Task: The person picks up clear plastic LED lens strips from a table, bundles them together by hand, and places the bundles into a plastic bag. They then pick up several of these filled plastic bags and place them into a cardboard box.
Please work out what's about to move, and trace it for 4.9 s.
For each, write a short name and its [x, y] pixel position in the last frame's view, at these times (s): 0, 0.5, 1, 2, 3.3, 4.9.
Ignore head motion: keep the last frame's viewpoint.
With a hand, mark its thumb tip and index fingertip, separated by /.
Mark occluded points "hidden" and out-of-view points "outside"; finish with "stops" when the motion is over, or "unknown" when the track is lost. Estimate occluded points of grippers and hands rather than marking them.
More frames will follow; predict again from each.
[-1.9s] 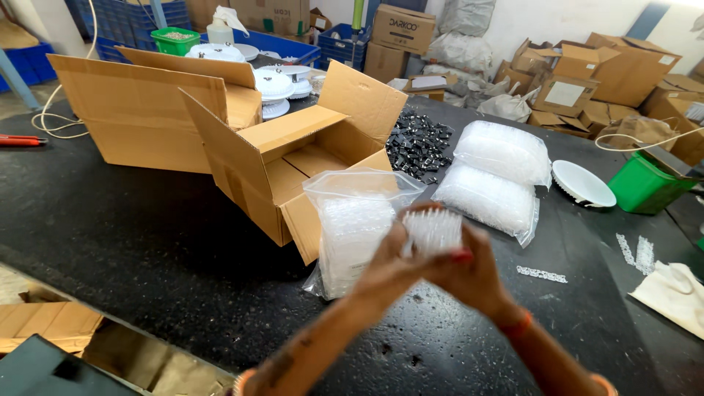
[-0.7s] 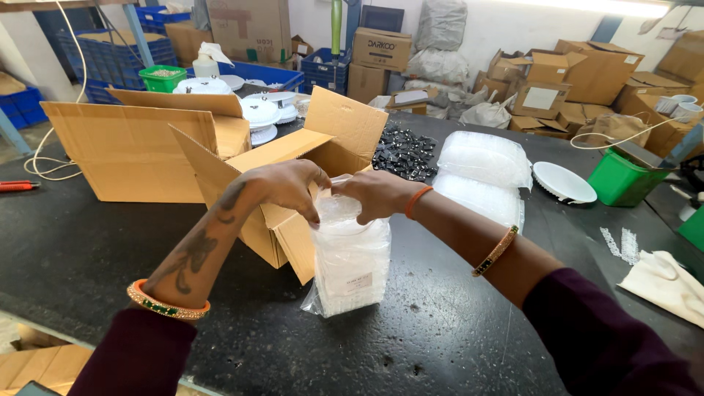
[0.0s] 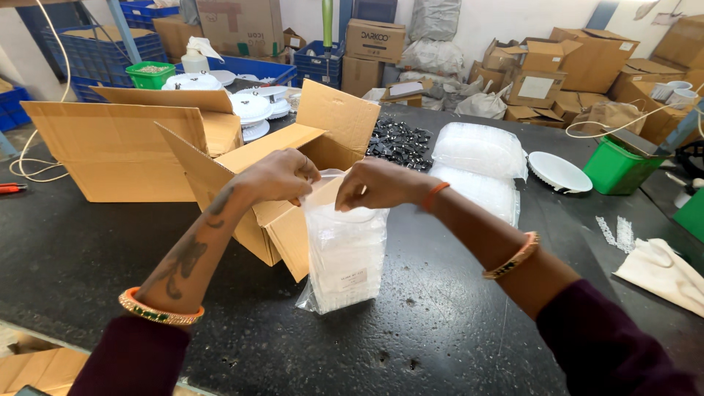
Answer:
clear zip bag of lens strips: [345, 247] [348, 248] [348, 244] [320, 247] [346, 249] [390, 288]
single clear plastic lens strip: [532, 262] [532, 262] [532, 262] [639, 232] hidden hidden
left hand: [309, 189]/[317, 181] [303, 195]/[306, 196] [303, 203]/[304, 192] [430, 338]/[434, 332] [390, 198]/[387, 169] [446, 250]/[451, 249]
right hand: [346, 209]/[339, 205] [389, 193]/[385, 197] [519, 227]/[502, 222] [642, 247]/[640, 243] [401, 188]/[394, 184] [475, 264]/[472, 251]

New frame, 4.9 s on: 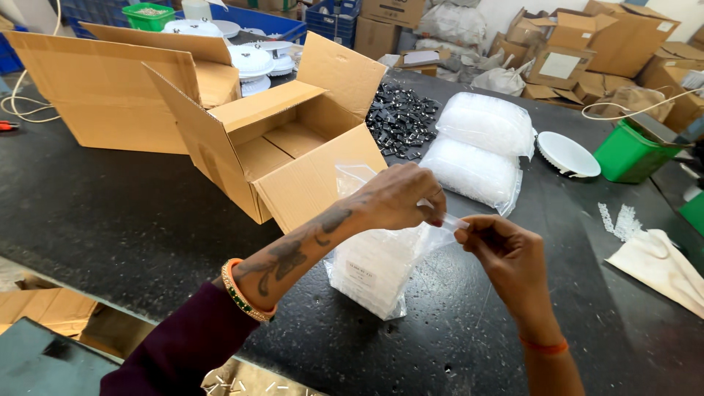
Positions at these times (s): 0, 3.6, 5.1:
clear zip bag of lens strips: [377, 256] [392, 171] [377, 262]
left hand: [434, 220]/[439, 218] [431, 211]/[430, 204] [420, 213]/[421, 214]
right hand: [463, 235]/[461, 222] [380, 229]/[374, 225] [428, 220]/[432, 213]

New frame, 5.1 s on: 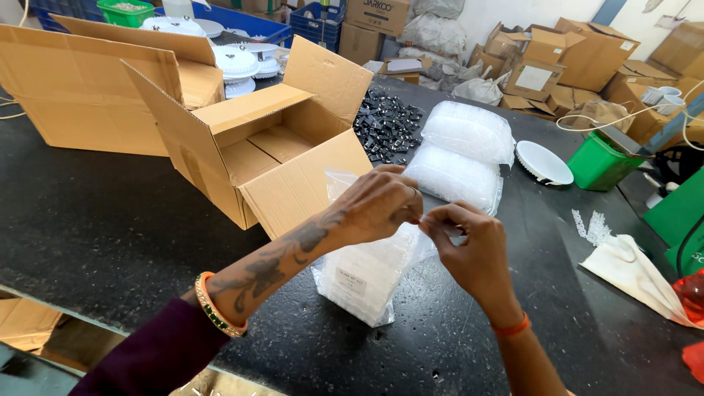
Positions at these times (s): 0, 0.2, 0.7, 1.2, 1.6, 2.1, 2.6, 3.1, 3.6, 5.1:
clear zip bag of lens strips: [368, 264] [366, 262] [369, 261] [374, 267] [383, 265] [387, 265] [381, 266] [379, 265] [385, 263] [385, 266]
left hand: [415, 216]/[417, 216] [403, 220]/[405, 210] [403, 211]/[402, 213] [405, 217]/[410, 223] [413, 218]/[417, 218] [404, 217]/[410, 221] [396, 211]/[393, 211] [386, 208]/[393, 210] [383, 208]/[386, 206] [337, 208]/[338, 201]
right hand: [423, 222]/[427, 216] [422, 224]/[424, 218] [422, 218]/[421, 211] [428, 231]/[428, 219] [431, 220]/[433, 206] [426, 221]/[423, 209] [420, 217]/[422, 208] [409, 213]/[410, 209] [397, 215]/[399, 211] [374, 212]/[377, 212]

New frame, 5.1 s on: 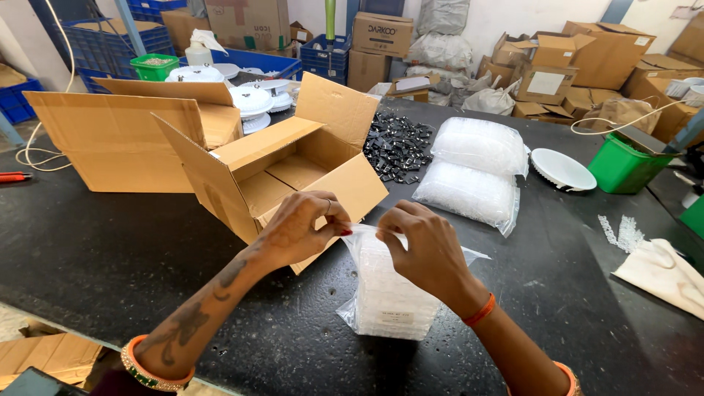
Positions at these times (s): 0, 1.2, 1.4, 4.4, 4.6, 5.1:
clear zip bag of lens strips: [396, 286] [399, 282] [399, 283] [415, 239] [397, 269] [388, 278]
left hand: [347, 232]/[348, 225] [366, 229]/[371, 221] [355, 226]/[353, 219] [410, 247]/[411, 242] [385, 235]/[386, 231] [353, 222]/[351, 219]
right hand: [381, 234]/[385, 233] [374, 225]/[374, 222] [373, 226]/[377, 222] [376, 243]/[380, 244] [376, 233]/[379, 234] [393, 223]/[390, 222]

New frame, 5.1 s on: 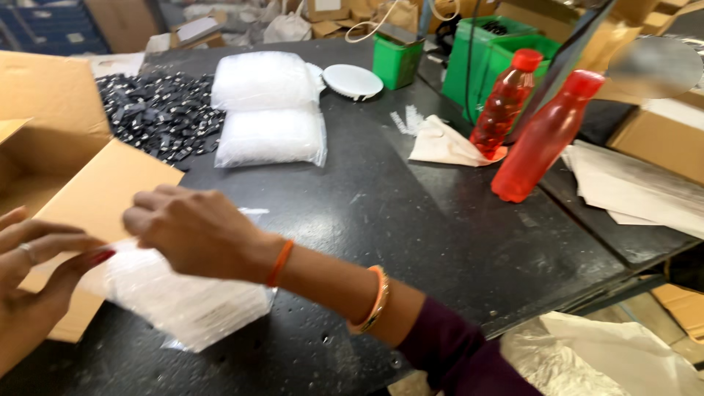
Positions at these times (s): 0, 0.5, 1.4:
left hand: [106, 252]/[100, 249] [125, 258]/[117, 247] [169, 239]/[167, 229]
right hand: [147, 232]/[144, 232] [165, 231]/[174, 230] [189, 226]/[201, 220]

